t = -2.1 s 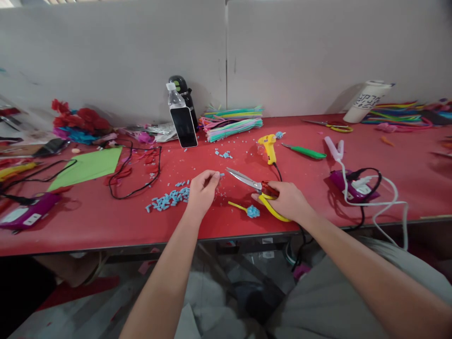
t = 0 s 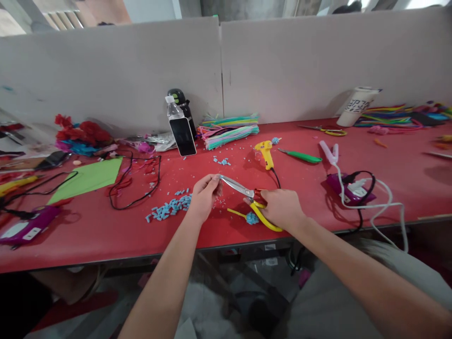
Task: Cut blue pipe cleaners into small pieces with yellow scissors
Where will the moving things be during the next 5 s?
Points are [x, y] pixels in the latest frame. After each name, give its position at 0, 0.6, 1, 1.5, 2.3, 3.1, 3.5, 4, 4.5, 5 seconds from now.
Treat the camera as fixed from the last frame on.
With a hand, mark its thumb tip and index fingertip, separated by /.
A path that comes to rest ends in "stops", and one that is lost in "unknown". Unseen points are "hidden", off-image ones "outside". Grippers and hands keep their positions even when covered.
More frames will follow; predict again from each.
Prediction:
large yellow and red scissors: [252, 196] [262, 191] [260, 194] stops

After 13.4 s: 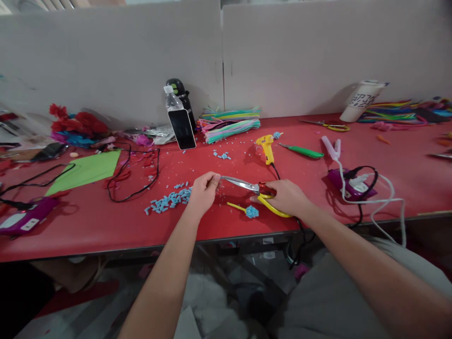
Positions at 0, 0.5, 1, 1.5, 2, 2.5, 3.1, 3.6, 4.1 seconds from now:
large yellow and red scissors: [257, 190] [257, 190] [257, 190] [257, 189] [257, 189] [258, 186] [266, 186] [262, 188] [262, 189]
small blue pipe cleaner piece: [221, 176] [221, 176] [221, 176] [222, 176] [210, 176] hidden hidden hidden hidden
left hand: [220, 175]/[219, 187] [220, 175]/[220, 184] [220, 175]/[221, 184] [219, 174]/[221, 182] [208, 175]/[207, 185] [192, 168]/[192, 165] [219, 155]/[220, 153] stops
right hand: [257, 198]/[270, 199] [256, 197]/[271, 199] [256, 198]/[271, 199] [256, 196]/[271, 199] [256, 197]/[271, 199] [256, 193]/[269, 195] [272, 190]/[277, 191] [269, 192]/[276, 195] [269, 194]/[275, 195]

